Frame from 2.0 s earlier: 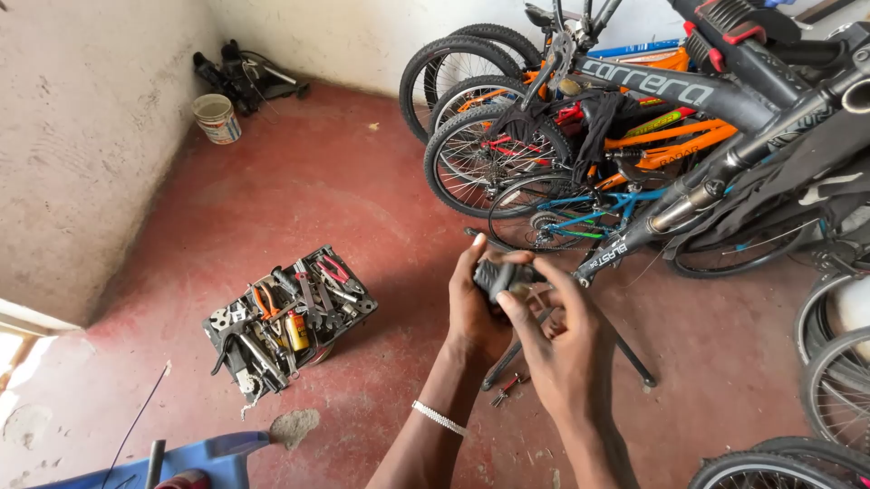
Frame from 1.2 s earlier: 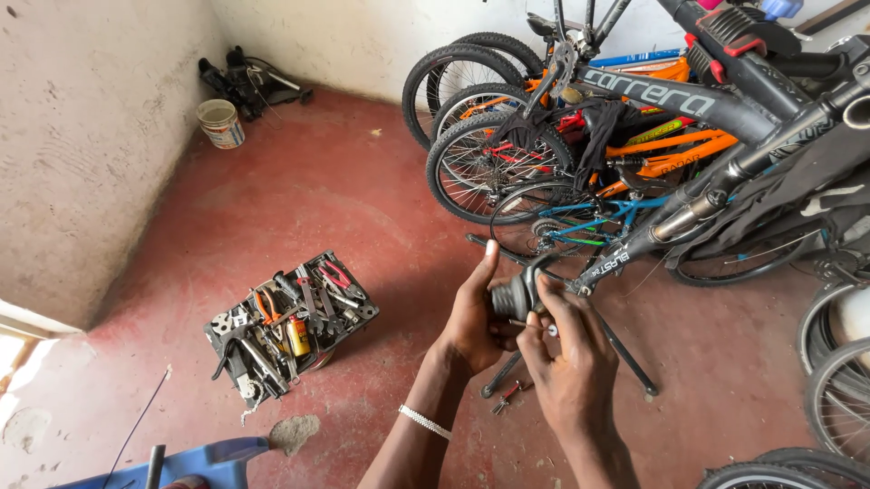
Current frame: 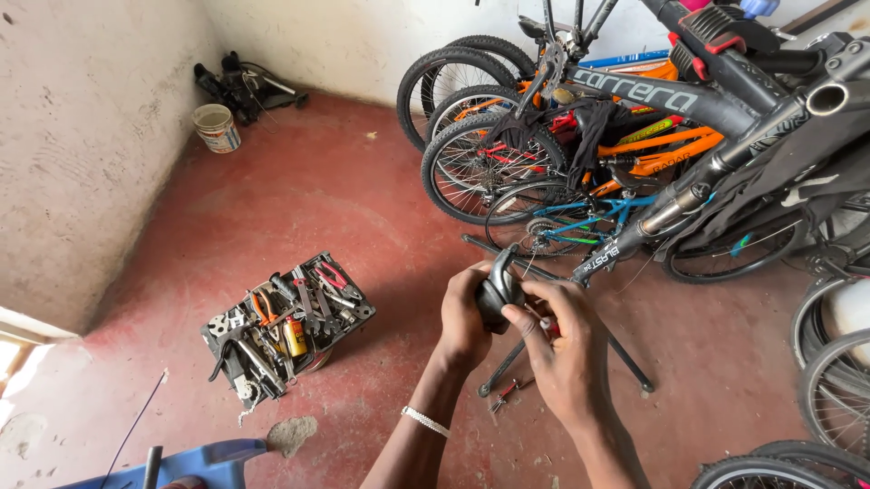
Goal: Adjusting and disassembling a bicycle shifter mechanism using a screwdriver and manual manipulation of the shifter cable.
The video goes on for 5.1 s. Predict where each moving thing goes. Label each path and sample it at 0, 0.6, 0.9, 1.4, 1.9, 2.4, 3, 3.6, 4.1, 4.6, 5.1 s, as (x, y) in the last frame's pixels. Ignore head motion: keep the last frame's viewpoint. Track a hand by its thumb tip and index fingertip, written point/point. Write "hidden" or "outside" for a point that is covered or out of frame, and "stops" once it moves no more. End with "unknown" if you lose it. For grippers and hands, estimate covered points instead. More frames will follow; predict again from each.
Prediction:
black twist-grip bicycle shifter with cable: (499, 293) (499, 296) (498, 300) (518, 309) (531, 307) (522, 302) (524, 269) (514, 277) (515, 283) (500, 267) (500, 281)
red-handled screwdriver: (546, 325) (536, 333) (528, 335) (550, 331) (562, 331) (562, 330) (556, 292) (554, 303) (547, 303) (519, 289) (510, 282)
left hand: (481, 269)/(508, 280) (478, 273)/(510, 273) (477, 277)/(511, 282) (503, 285)/(521, 302) (514, 287)/(538, 296) (492, 272)/(525, 290) (532, 286)/(531, 260) (537, 298)/(531, 272) (532, 306)/(534, 277) (497, 292)/(510, 253) (487, 255)/(508, 256)
right hand: (509, 315)/(519, 291) (498, 329)/(522, 305) (495, 335)/(526, 317) (518, 339)/(538, 330) (533, 341)/(547, 330) (529, 330)/(546, 316) (559, 306)/(559, 266) (570, 325)/(552, 297) (564, 321)/(551, 299) (529, 313)/(520, 284) (515, 315)/(516, 282)

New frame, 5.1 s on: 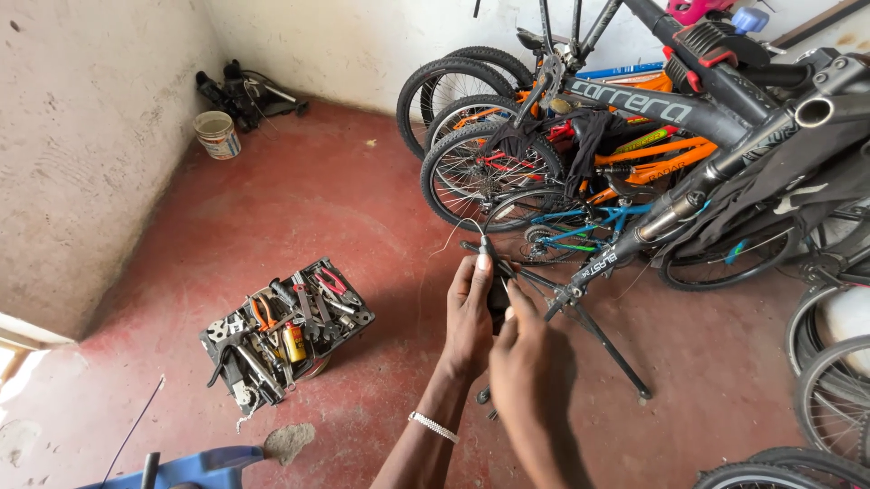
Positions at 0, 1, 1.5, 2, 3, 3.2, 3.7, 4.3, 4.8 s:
black twist-grip bicycle shifter with cable: (498, 288) (515, 284) (508, 280) (514, 274) (495, 282) (497, 276) (494, 275) (487, 275) (482, 279)
red-handled screwdriver: (507, 289) (522, 280) (522, 289) (516, 290) (516, 279) (499, 308) (497, 305) (487, 306) (478, 307)
left hand: (485, 262)/(505, 264) (496, 267)/(522, 281) (480, 251)/(521, 241) (490, 253)/(525, 254) (449, 247)/(516, 240) (451, 252)/(500, 248) (450, 255)/(506, 247) (446, 257)/(495, 244) (445, 255)/(497, 255)
right hand: (512, 322)/(514, 289) (522, 295)/(529, 314) (523, 297)/(522, 322) (519, 298)/(512, 318) (524, 300)/(510, 271) (505, 322)/(493, 291) (502, 320)/(492, 295) (492, 316)/(479, 299) (484, 312)/(473, 301)

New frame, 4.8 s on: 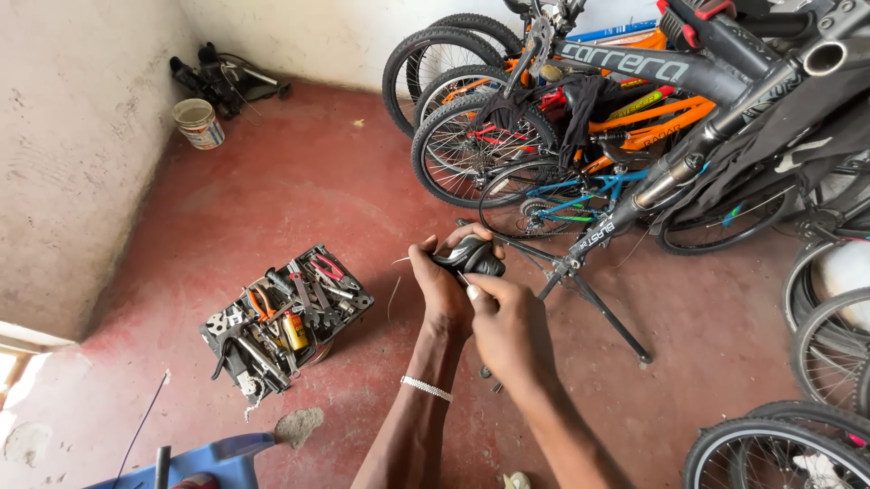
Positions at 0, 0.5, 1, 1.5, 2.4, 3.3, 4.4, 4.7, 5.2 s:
black twist-grip bicycle shifter with cable: (472, 257) (478, 259) (496, 267) (492, 293) (490, 294) (481, 296) (496, 299) (505, 303) (518, 301)
red-handled screwdriver: (469, 285) (489, 284) (512, 283) (536, 281) (541, 320) (523, 332) stops
left hand: (433, 235)/(486, 231) (447, 233)/(498, 238) (453, 222)/(521, 250) (447, 229)/(509, 268) (434, 241)/(513, 273) (452, 262)/(486, 275) (474, 246)/(522, 275) (489, 247)/(517, 279) (503, 250)/(520, 287)
right hand: (475, 290)/(464, 280) (481, 295)/(470, 286) (496, 298)/(485, 300) (496, 284)/(503, 267) (491, 327)/(516, 276) (478, 329)/(509, 317) (495, 323)/(518, 306) (503, 335)/(526, 317) (505, 328)/(544, 327)

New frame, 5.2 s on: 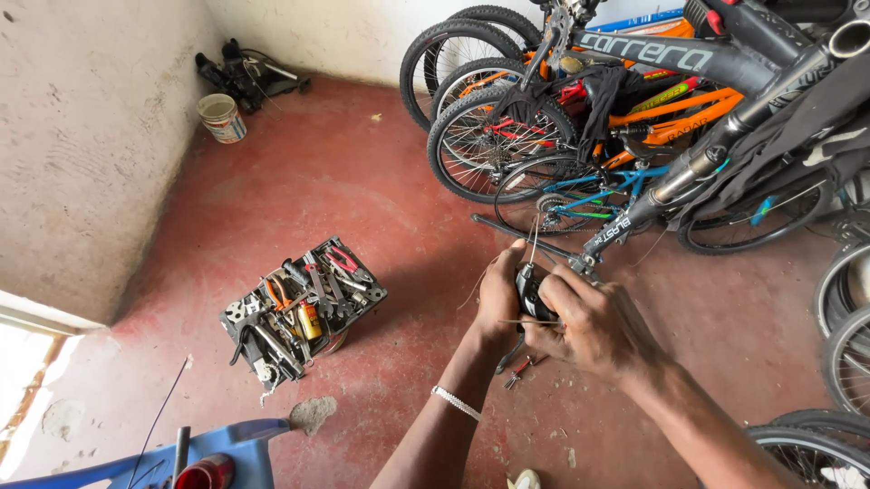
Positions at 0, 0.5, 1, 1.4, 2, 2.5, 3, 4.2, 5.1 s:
black twist-grip bicycle shifter with cable: (533, 292) (527, 284) (534, 269) (545, 273) (505, 271) (505, 279) (518, 296) (537, 274) (550, 265)
red-handled screwdriver: (537, 323) (553, 312) (553, 239) (591, 244) (571, 290) (555, 280) (558, 284) (585, 286) (603, 304)
left hand: (518, 241)/(534, 279) (512, 226)/(542, 274) (520, 232)/(543, 270) (539, 232)/(560, 274) (491, 242)/(528, 274) (496, 252)/(527, 274) (517, 267)/(535, 299) (528, 223)/(555, 274) (556, 215)/(561, 266)
right hand: (519, 318)/(559, 318) (514, 305)/(555, 315) (538, 246)/(570, 274) (556, 249)/(559, 277) (565, 284)/(538, 267) (563, 276)/(537, 272) (580, 275)/(569, 300) (583, 302)/(601, 265) (588, 305)/(603, 292)

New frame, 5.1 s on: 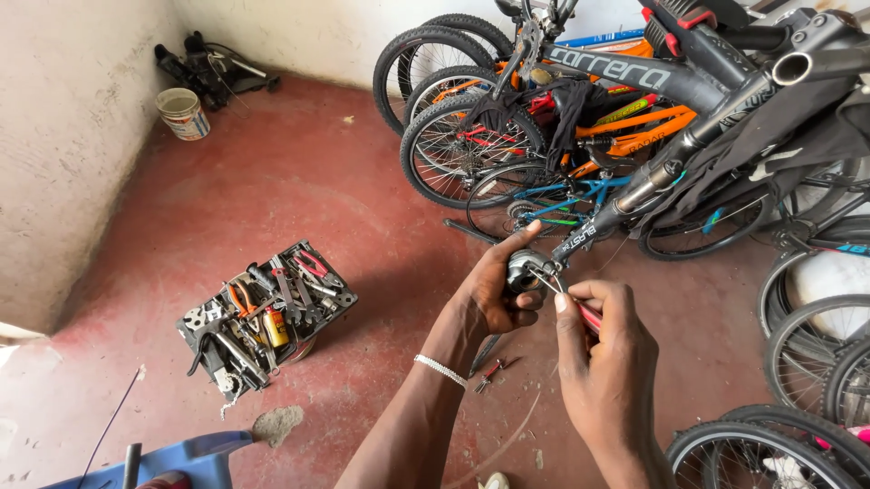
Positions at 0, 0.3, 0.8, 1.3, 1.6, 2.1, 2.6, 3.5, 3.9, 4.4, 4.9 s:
black twist-grip bicycle shifter with cable: (526, 269) (525, 269) (528, 268) (526, 273) (512, 285) (520, 258) (572, 238) (569, 247) (558, 249) (553, 256) (531, 254)
red-handled screwdriver: (576, 307) (574, 305) (582, 308) (575, 315) (555, 317) (555, 304) (612, 297) (614, 298) (589, 285) (599, 318) (629, 313)
left hand: (532, 221)/(536, 270) (530, 221)/(532, 271) (508, 212)/(543, 266) (507, 219)/(519, 274) (501, 230)/(505, 284) (509, 201)/(538, 250) (563, 183)/(604, 245) (545, 181)/(560, 236) (535, 185)/(549, 234) (525, 201)/(550, 252) (500, 205)/(523, 247)
right hand: (563, 309)/(577, 296) (559, 307)/(573, 294) (571, 306)/(578, 316) (562, 311)/(572, 323) (542, 325)/(546, 302) (538, 310)/(552, 292) (592, 294)/(615, 280) (601, 298)/(618, 281) (597, 293)/(574, 315) (585, 314)/(598, 295) (622, 320)/(626, 313)

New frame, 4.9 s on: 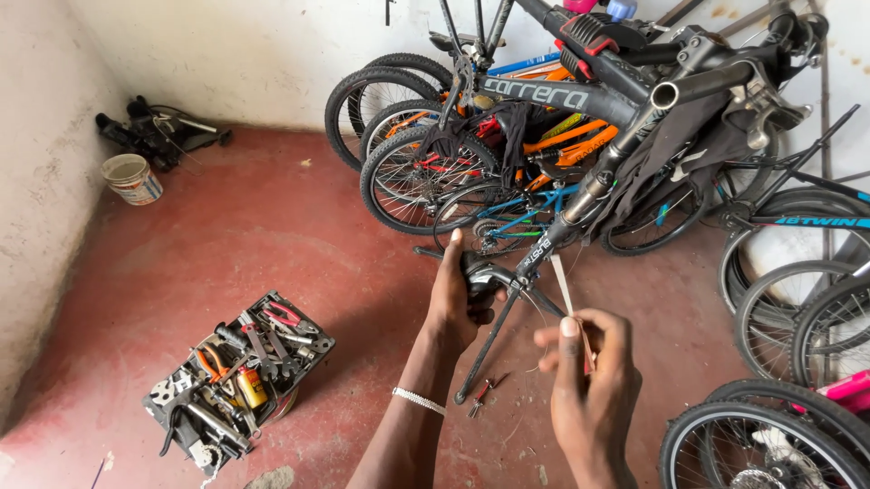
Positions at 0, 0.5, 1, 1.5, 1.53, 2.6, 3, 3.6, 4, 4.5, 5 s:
black twist-grip bicycle shifter with cable: (484, 276) (519, 293) (506, 303) (500, 308) (500, 309) (496, 333) (500, 323) (496, 307) (488, 302) (473, 304) (451, 299)
red-handled screwdriver: (575, 321) (540, 302) (529, 328) (525, 338) (525, 339) (500, 365) (500, 364) (508, 343) (513, 330) (585, 304) hidden
left hand: (448, 233)/(476, 270) (486, 261)/(514, 295) (478, 275)/(482, 303) (475, 272)/(481, 310) (475, 270)/(482, 309) (493, 303)/(478, 330) (483, 293)/(476, 316) (473, 293)/(479, 311) (455, 248)/(474, 305) (457, 263)/(478, 308) (438, 246)/(449, 291)
right hand: (569, 328)/(573, 320) (507, 300)/(500, 306) (488, 324)/(502, 290) (484, 329)/(498, 296) (485, 328)/(497, 301) (521, 301)/(502, 348) (512, 300)/(504, 327) (476, 317)/(483, 307) (461, 310)/(494, 295) (555, 271)/(534, 283) (529, 276)/(516, 283)

